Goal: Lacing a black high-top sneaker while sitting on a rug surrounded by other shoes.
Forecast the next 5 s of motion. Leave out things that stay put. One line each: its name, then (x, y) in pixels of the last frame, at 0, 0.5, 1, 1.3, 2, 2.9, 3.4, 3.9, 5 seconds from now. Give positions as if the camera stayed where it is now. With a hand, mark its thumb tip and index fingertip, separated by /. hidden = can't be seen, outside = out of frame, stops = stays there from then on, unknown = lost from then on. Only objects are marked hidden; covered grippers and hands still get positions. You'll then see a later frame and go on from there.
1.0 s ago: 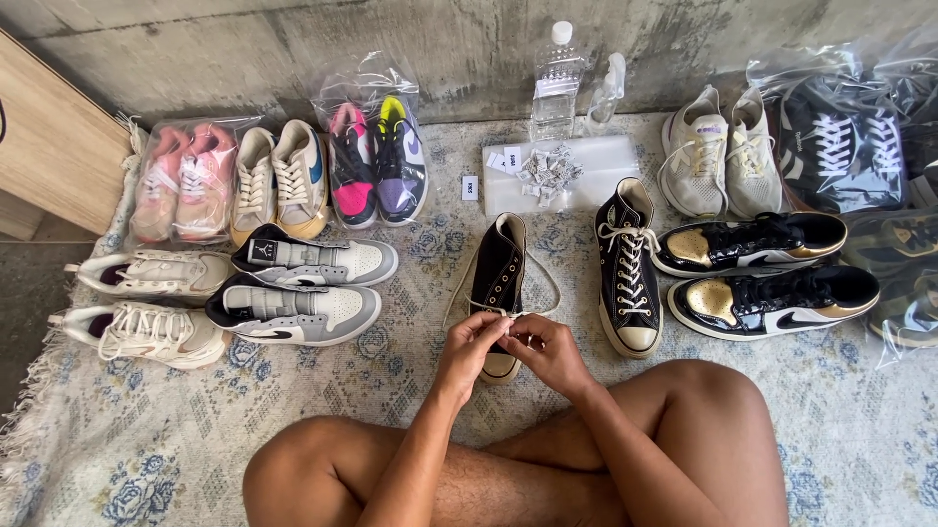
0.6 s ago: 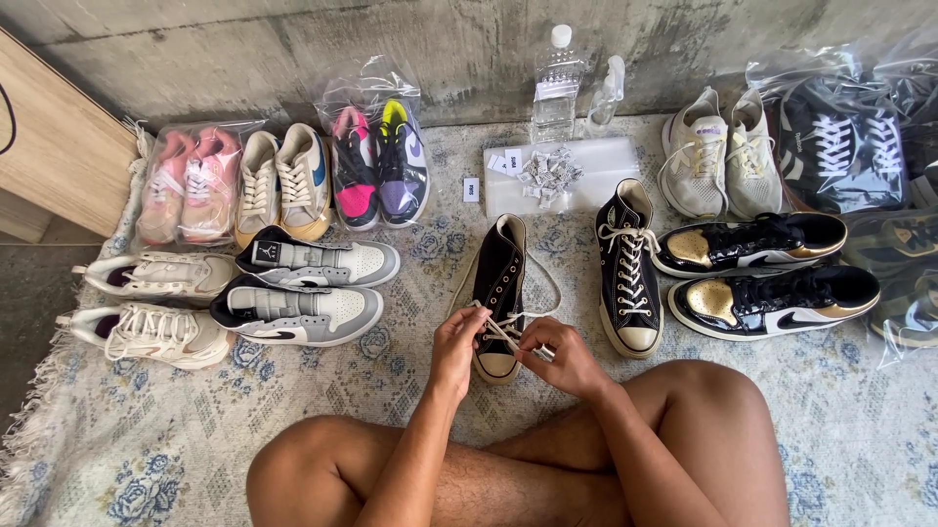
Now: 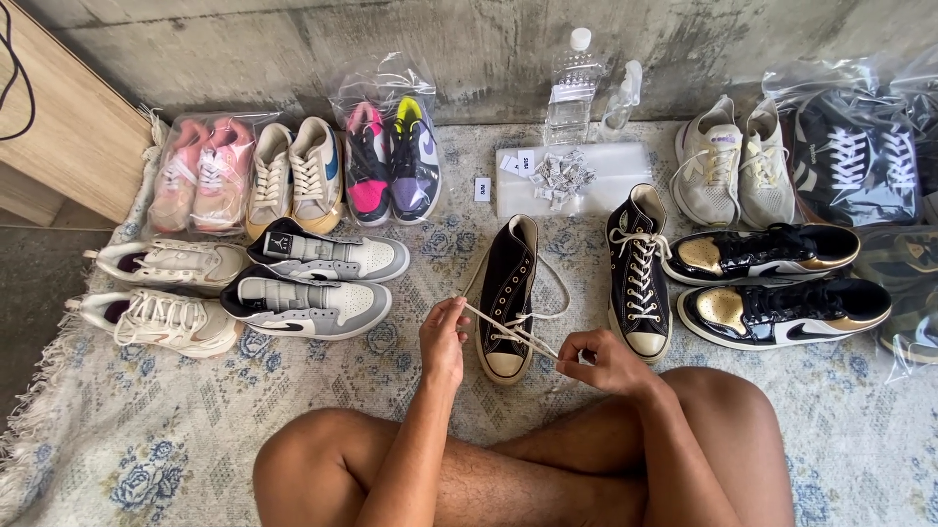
white shoelace: (510, 329) (510, 330) (511, 328) (514, 326) (510, 333) (503, 310) (504, 318) (503, 318) (490, 306)
black high-top sneaker: (509, 297) (509, 297) (509, 297) (509, 297) (509, 297) (511, 283) (511, 285) (511, 285) (516, 278)
left hand: (463, 301)/(461, 302) (444, 299)/(443, 300) (433, 298)/(432, 286) (449, 314)/(444, 293) (437, 304)/(429, 293) (495, 305)/(499, 294) (490, 302)/(493, 288) (491, 304)/(499, 294) (487, 303)/(489, 296)
right hand: (564, 369)/(572, 376) (575, 367)/(580, 373) (572, 358)/(570, 363) (579, 352)/(585, 361) (573, 374)/(578, 372) (495, 324)/(499, 297) (511, 344)/(505, 342) (519, 327)/(512, 311) (509, 320)/(505, 282)

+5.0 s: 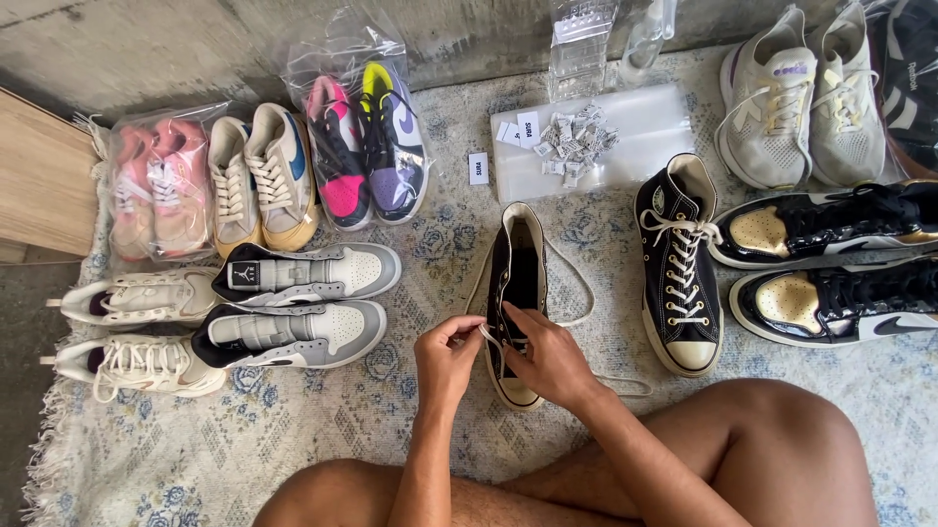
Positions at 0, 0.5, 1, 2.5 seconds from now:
left hand: (485, 332)/(487, 323) (493, 330)/(496, 322) (496, 329)/(496, 323) (404, 337)/(413, 322)
right hand: (514, 351)/(506, 301) (518, 340)/(505, 301) (517, 330)/(505, 304) (578, 328)/(569, 313)

